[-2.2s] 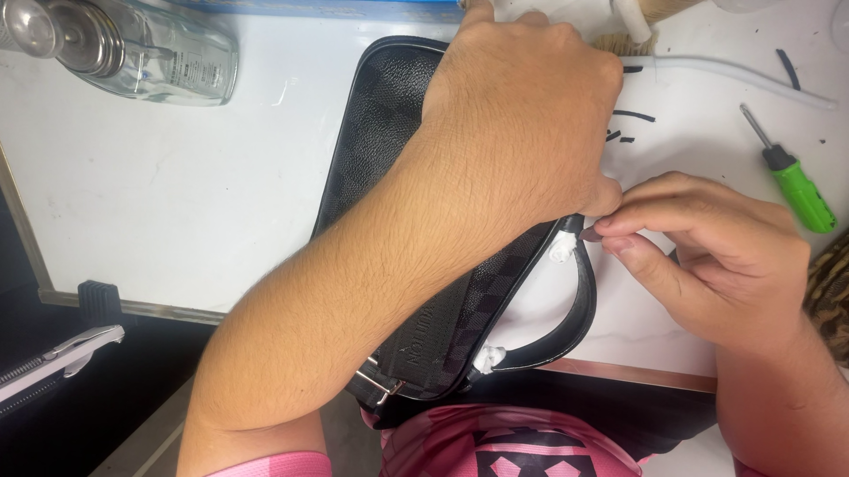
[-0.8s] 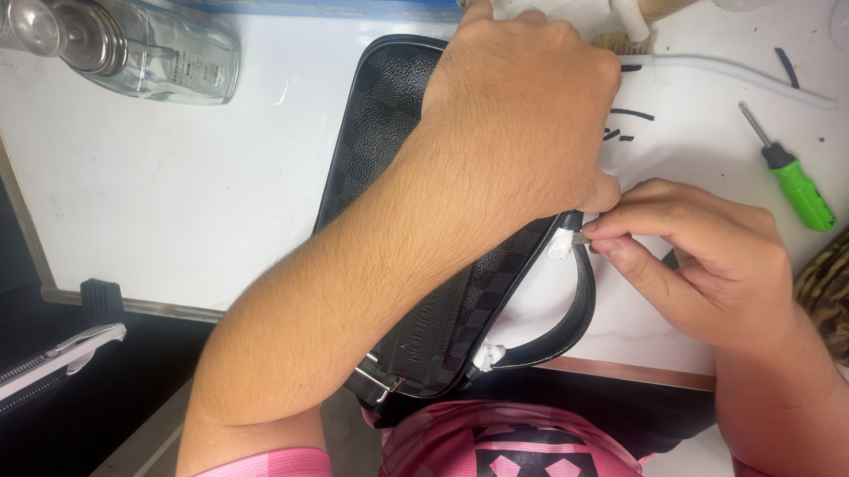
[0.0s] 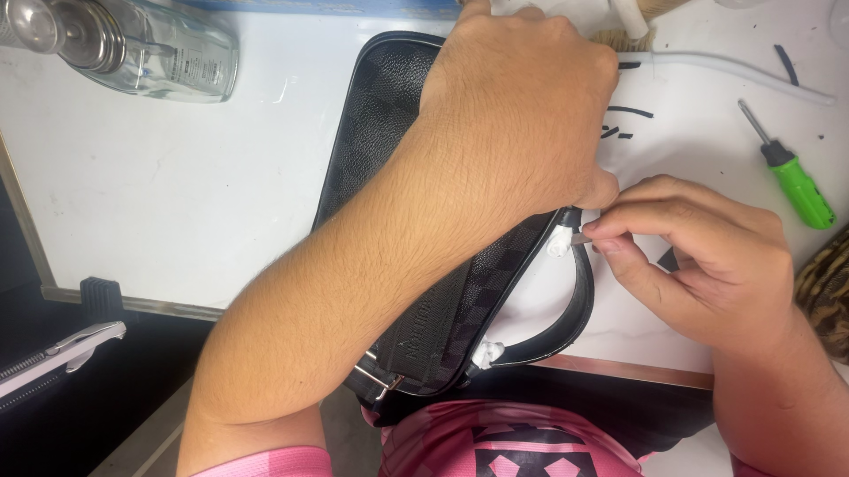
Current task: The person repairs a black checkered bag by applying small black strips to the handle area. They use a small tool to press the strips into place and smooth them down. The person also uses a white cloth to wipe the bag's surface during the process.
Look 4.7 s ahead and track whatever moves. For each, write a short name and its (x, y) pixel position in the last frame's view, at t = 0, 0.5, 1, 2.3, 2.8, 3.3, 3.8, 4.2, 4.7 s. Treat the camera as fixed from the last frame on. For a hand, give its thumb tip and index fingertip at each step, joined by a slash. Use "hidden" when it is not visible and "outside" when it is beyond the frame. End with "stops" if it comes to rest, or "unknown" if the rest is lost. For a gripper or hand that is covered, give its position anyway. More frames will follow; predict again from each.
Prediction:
small metal blade: (580, 238) (579, 244) (577, 246) (576, 248) (575, 250) (576, 254) (575, 256) (577, 259) (579, 272)
right hand: (599, 232)/(600, 221) (596, 238)/(597, 227) (594, 237)/(595, 226) (600, 248)/(592, 238) (599, 255)/(592, 242) (603, 258)/(591, 245) (600, 265)/(588, 249) (604, 272)/(588, 255) (608, 283)/(588, 265)

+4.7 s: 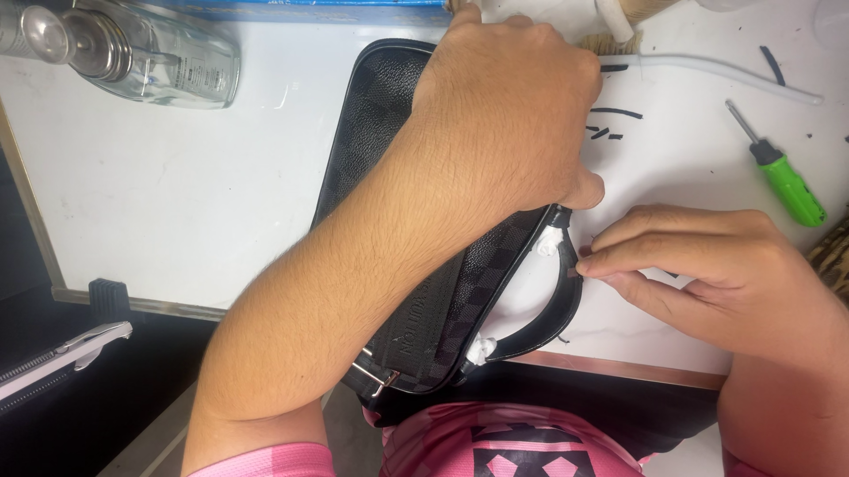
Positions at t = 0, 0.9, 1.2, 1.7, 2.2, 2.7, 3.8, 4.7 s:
small metal blade: (574, 272) (598, 267) (580, 238) stops
right hand: (603, 282)/(582, 264) (625, 265)/(613, 250) (605, 236)/(595, 225) (593, 237)/(589, 231) (590, 238)/(585, 232) (596, 243)/(588, 233) (604, 228)/(598, 221) (603, 238)/(593, 229)

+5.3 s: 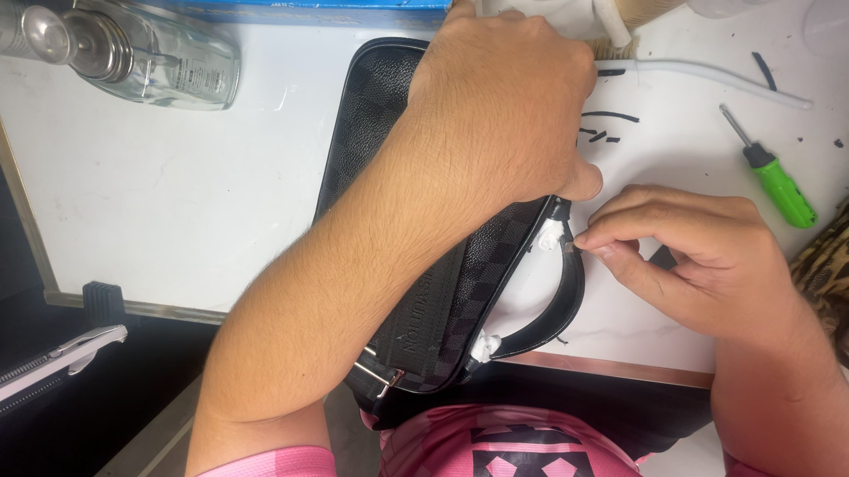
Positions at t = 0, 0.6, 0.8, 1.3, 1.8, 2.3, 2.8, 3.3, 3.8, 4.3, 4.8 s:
small metal blade: (570, 246) (571, 245) (572, 239) (569, 241) (569, 248) (571, 255) (573, 263) (572, 268) (578, 268) (590, 247) (580, 253)
left hand: (557, 179)/(531, 117) (558, 176)/(534, 112) (558, 174)/(532, 110) (553, 173)/(529, 114) (556, 178)/(526, 116) (551, 178)/(527, 117) (553, 178)/(530, 113) (553, 179)/(530, 114) (552, 172)/(530, 108) (568, 153)/(537, 86) (568, 155)/(531, 84)
right hand: (596, 248)/(586, 236) (596, 241)/(585, 234) (595, 235)/(587, 228) (595, 241)/(585, 232) (595, 253)/(585, 241) (596, 261)/(583, 247) (601, 273)/(584, 258) (600, 275)/(589, 266) (599, 270)/(598, 256) (602, 248)/(603, 233) (603, 256)/(598, 240)

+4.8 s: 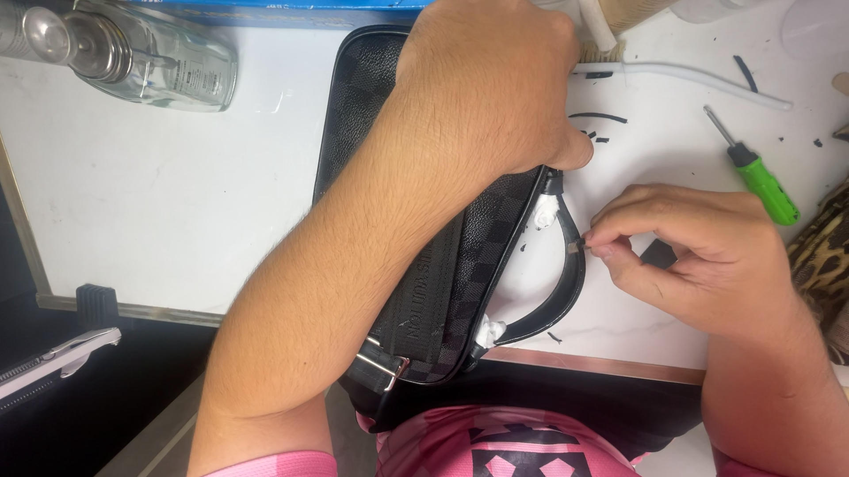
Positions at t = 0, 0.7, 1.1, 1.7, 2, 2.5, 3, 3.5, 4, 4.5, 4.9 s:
small metal blade: (577, 246) (577, 249) (577, 255) (588, 220) (614, 189) (581, 212) (618, 239) (654, 164) (607, 224) (590, 218) (587, 207)
left hand: (564, 151)/(526, 82) (561, 150)/(530, 79) (556, 152)/(524, 84) (560, 148)/(532, 83) (559, 147)/(536, 83) (559, 139)/(536, 81) (562, 137)/(534, 79) (612, 166)/(619, 134) (545, 212)/(578, 179) (545, 172)/(560, 148) (549, 174)/(554, 159)
right hand: (600, 249)/(595, 234) (597, 258)/(592, 242) (600, 264)/(590, 248) (617, 210)/(620, 183) (624, 177)/(635, 167) (600, 214)/(601, 198) (628, 230)/(628, 225) (671, 165)/(687, 152) (632, 225)/(624, 206) (616, 225)/(610, 208) (617, 215)/(612, 196)

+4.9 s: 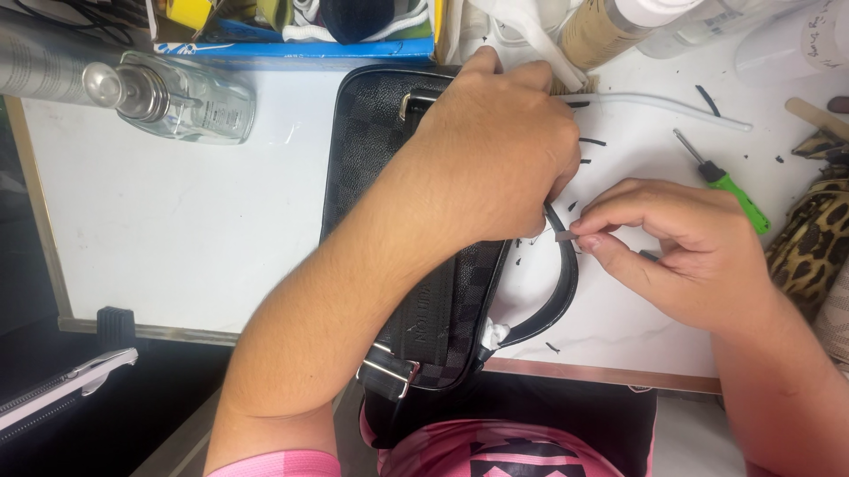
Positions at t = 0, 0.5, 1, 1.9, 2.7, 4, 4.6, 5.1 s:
small metal blade: (566, 236) (584, 243) (585, 241) (573, 243) (566, 247) (565, 253) (566, 259) (565, 262)
left hand: (531, 208)/(534, 195) (522, 200)/(531, 181) (549, 197)/(549, 183) (543, 231)/(546, 207) (543, 235)/(548, 200) (538, 236)/(547, 201) stops
right hand: (594, 243)/(588, 227) (610, 241)/(604, 225) (608, 239)/(604, 224) (590, 241)/(590, 230) (584, 248)/(582, 236) (588, 258)/(579, 243) (588, 264)/(580, 251) (587, 270)/(578, 258)

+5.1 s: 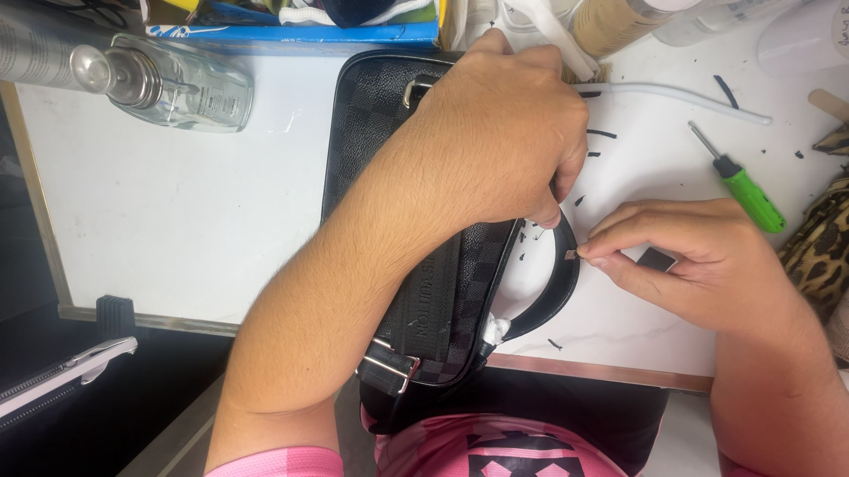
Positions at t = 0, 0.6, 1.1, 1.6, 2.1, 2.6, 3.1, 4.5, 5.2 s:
black checkered bag: (426, 219) (424, 215) (419, 217) (408, 225) stops
small metal blade: (573, 254) (580, 244) (572, 224) (563, 217) (562, 223) (565, 227) (566, 230) (566, 239) (567, 242)
left hand: (542, 225)/(553, 192) (556, 212)/(557, 174) (542, 187)/(536, 135) (540, 175)/(549, 188) (544, 211)/(545, 190) (544, 209)/(549, 195) (543, 210)/(546, 195) stops
right hand: (596, 263)/(587, 250) (602, 248)/(596, 233) (593, 226)/(587, 211) (585, 221)/(581, 207) (588, 224)/(581, 212) (591, 231)/(581, 217) (589, 235)/(579, 221) (592, 241)/(583, 235) (596, 248)/(584, 238)

